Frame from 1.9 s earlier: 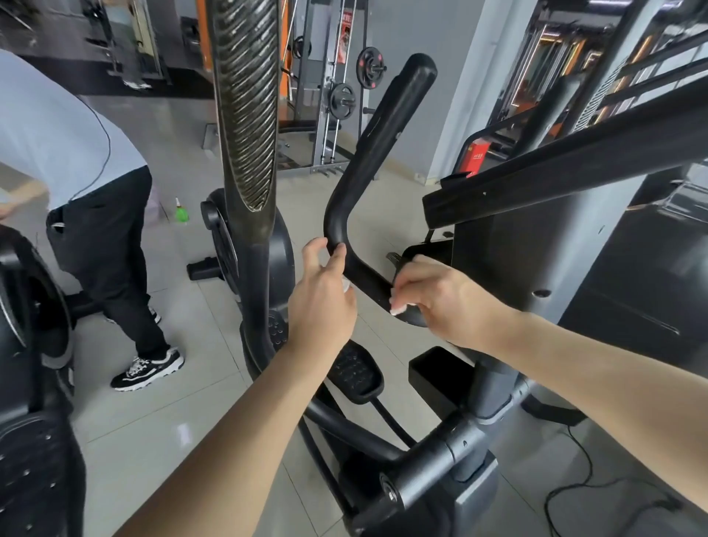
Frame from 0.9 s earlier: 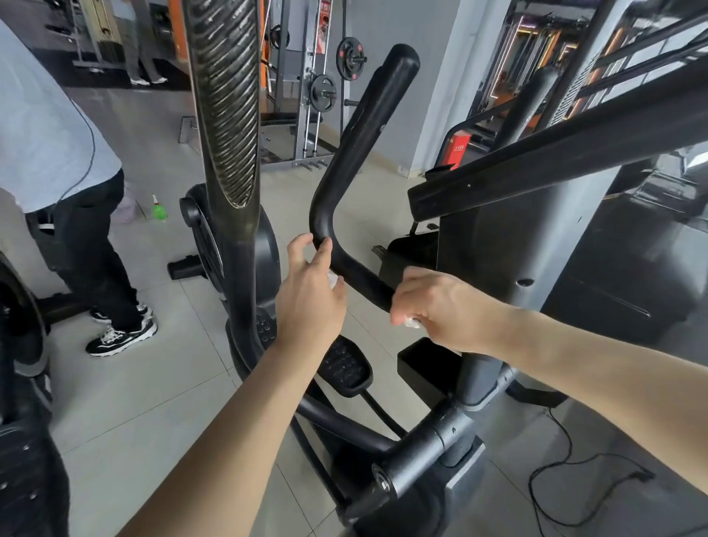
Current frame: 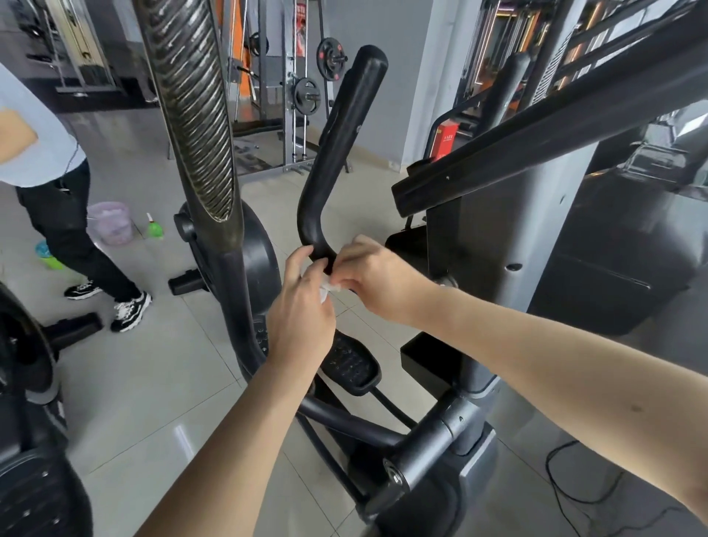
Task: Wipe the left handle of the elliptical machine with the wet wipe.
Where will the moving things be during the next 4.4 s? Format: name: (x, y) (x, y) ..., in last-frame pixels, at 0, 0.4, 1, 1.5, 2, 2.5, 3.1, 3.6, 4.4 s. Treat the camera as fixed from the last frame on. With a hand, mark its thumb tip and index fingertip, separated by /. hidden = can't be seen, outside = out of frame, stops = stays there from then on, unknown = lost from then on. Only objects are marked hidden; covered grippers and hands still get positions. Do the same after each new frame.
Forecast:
white wet wipe: (330, 285) (390, 321) (377, 306) (435, 300) (414, 307) (391, 310) (431, 320) (414, 295) (378, 280)
white wet wipe: (323, 293) (339, 299) (350, 297) (346, 300) (348, 300) (337, 290) (336, 293) (346, 293) (342, 294)
left hand: (321, 298)/(325, 264) (339, 302)/(339, 264) (351, 292)/(362, 276) (349, 296)/(361, 276) (354, 295)/(364, 276) (338, 284)/(357, 265) (336, 286)/(355, 265) (358, 287)/(356, 264) (343, 293)/(357, 264)
right hand: (354, 282)/(349, 293) (423, 313)/(400, 323) (382, 326)/(379, 318) (435, 318)/(427, 327) (403, 311)/(404, 313) (381, 307)/(367, 309) (422, 320)/(408, 318) (418, 299)/(416, 289) (398, 277)/(382, 271)

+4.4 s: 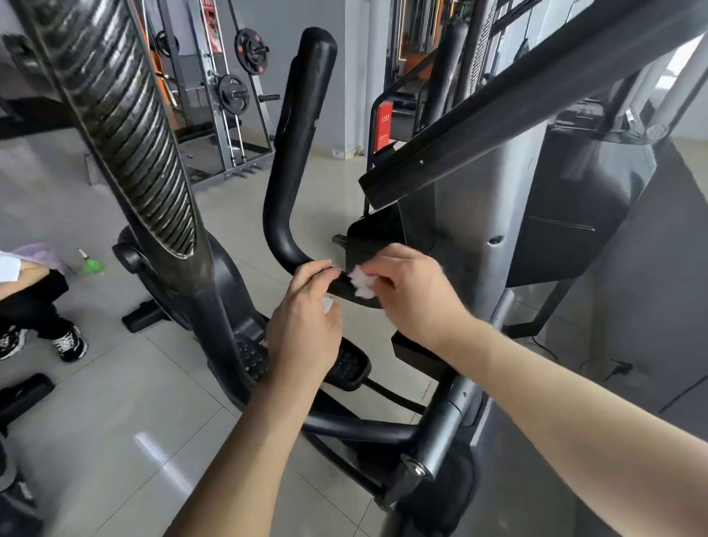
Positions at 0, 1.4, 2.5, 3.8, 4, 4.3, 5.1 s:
white wet wipe: (363, 281) (424, 286) (420, 261) (414, 273) (408, 271) (419, 269) (412, 309)
white wet wipe: (327, 303) (350, 301) (362, 302) stops
left hand: (328, 302)/(337, 269) (363, 294)/(357, 277) (377, 293)/(373, 283) stops
right hand: (382, 275)/(364, 271) (440, 285)/(426, 281) (438, 271)/(427, 262) (423, 277)/(417, 268) (420, 281)/(409, 274) (433, 291)/(418, 274) (423, 319)/(410, 310)

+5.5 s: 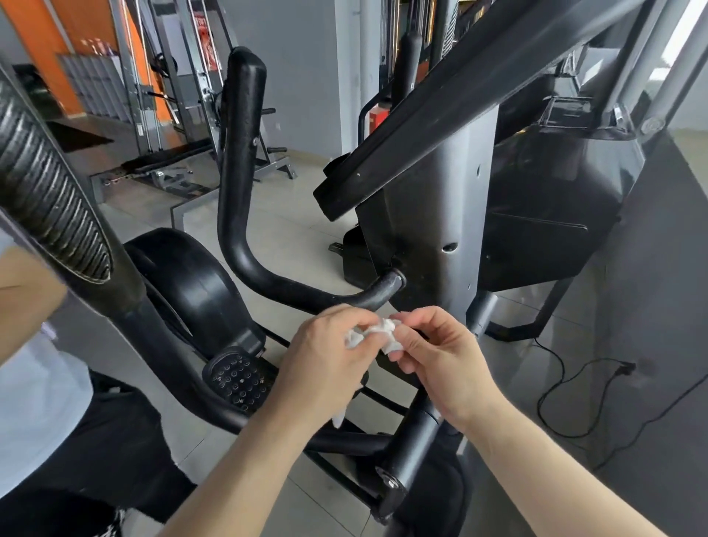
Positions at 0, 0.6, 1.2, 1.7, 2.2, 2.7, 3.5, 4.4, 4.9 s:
white wet wipe: (387, 335) (331, 291) (399, 311) (345, 322) (386, 302) (396, 308) (403, 297) (378, 300) (306, 314)
white wet wipe: (350, 349) (297, 326) (306, 326) (315, 334) (333, 338) (347, 338) (348, 343) (341, 353) (334, 371)
left hand: (383, 327)/(382, 325) (305, 316)/(302, 294) (302, 323)/(291, 291) (311, 333)/(299, 297) (328, 337)/(323, 300) (343, 334)/(334, 298) (350, 335)/(333, 295) (343, 344)/(317, 306) (311, 335)/(300, 303)
right hand: (395, 329)/(397, 329) (335, 282)/(327, 280) (397, 293)/(389, 297) (376, 305)/(359, 320) (397, 295)/(385, 295) (424, 309)/(401, 308) (389, 304)/(390, 308) (395, 301)/(381, 289) (317, 299)/(305, 305)

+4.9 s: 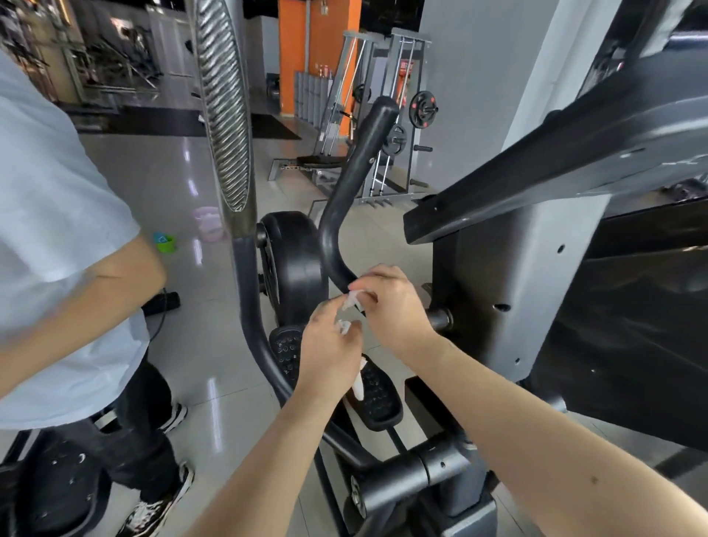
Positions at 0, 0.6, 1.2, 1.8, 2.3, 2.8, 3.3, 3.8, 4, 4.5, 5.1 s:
white wet wipe: (354, 302) (324, 247) (342, 273) (420, 329) (385, 291) (358, 229) (380, 146) (372, 161) (359, 194) (378, 153) (356, 181)
white wet wipe: (354, 360) (350, 346) (354, 338) (368, 353) (359, 346) (332, 292) (331, 200) (330, 211) (330, 214) (338, 210) (324, 241)
left hand: (350, 322)/(354, 293) (343, 305)/(341, 281) (340, 303)/(341, 279) (362, 317)/(344, 284) (373, 287)/(389, 277) (351, 239)/(371, 221) (342, 146)/(371, 131) (343, 158)/(356, 139) (342, 160)/(358, 139) (348, 157)/(374, 133) (329, 195)/(349, 175)
right hand: (368, 295)/(356, 294) (344, 240)/(333, 244) (367, 262)/(352, 266) (454, 332)/(429, 340) (398, 284)/(396, 282) (360, 233)/(359, 228) (385, 145)/(386, 133) (385, 165)/(385, 150) (369, 196)/(362, 178) (378, 158)/(382, 120) (365, 185)/(372, 167)

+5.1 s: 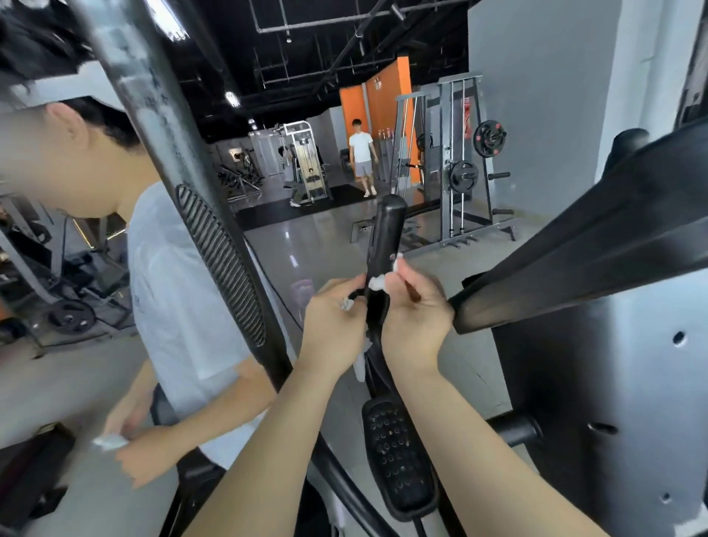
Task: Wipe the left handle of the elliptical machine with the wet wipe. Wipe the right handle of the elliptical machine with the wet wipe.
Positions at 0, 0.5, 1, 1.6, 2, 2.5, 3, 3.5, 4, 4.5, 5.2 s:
white wet wipe: (382, 279) (379, 345) (365, 307) (408, 354) (358, 250) (365, 284) (372, 338) (404, 397) outside outside outside
white wet wipe: (360, 349) (365, 404) (380, 420) (392, 436) (383, 417) (378, 414) (371, 418) (371, 463) outside outside outside
left hand: (357, 298)/(375, 273) (355, 357)/(372, 337) (361, 372)/(368, 349) (380, 373)/(379, 348) (367, 364)/(362, 340) (363, 363)/(364, 341) (356, 361)/(356, 337) (386, 383)/(392, 380) outside outside outside
right hand: (393, 280)/(395, 262) (390, 337)/(383, 340) (382, 349)/(363, 343) (415, 342)/(402, 343) (372, 242)/(364, 241) (384, 308)/(365, 299) (379, 327)/(365, 320) (410, 374)/(415, 383) outside outside outside

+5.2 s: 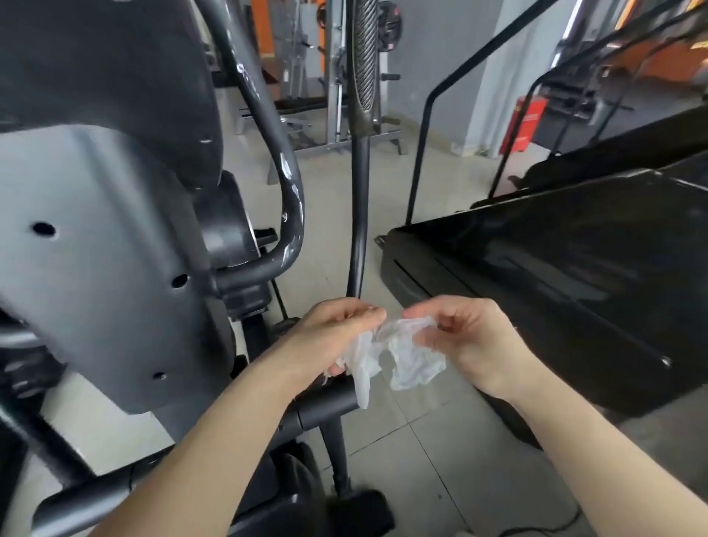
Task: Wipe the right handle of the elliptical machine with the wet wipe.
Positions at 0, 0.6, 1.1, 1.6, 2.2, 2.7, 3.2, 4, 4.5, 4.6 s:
white wet wipe: (412, 352) (404, 270) (355, 282) (329, 216) outside (248, 24) (230, 6) (248, 63) (246, 63) (231, 23)
white wet wipe: (361, 363) (403, 319) (351, 328) (346, 263) (274, 144) (257, 123) (255, 121) (270, 135) (287, 129) (285, 135)
left hand: (386, 315)/(381, 332) (388, 263)/(400, 270) (338, 256)/(339, 264) (329, 201)/(332, 204) (232, 20)/outside (201, 4)/outside (196, 17)/outside (217, 65)/outside (223, 69)/(229, 9) (218, 68)/(219, 15)
right hand: (420, 334)/(405, 323) (385, 246)/(392, 245) (345, 264)/(327, 265) (326, 191)/(312, 207) outside (242, 17)/(240, 6) outside (250, 72)/(245, 72) (241, 65)/(239, 73) (219, 18)/(222, 36)

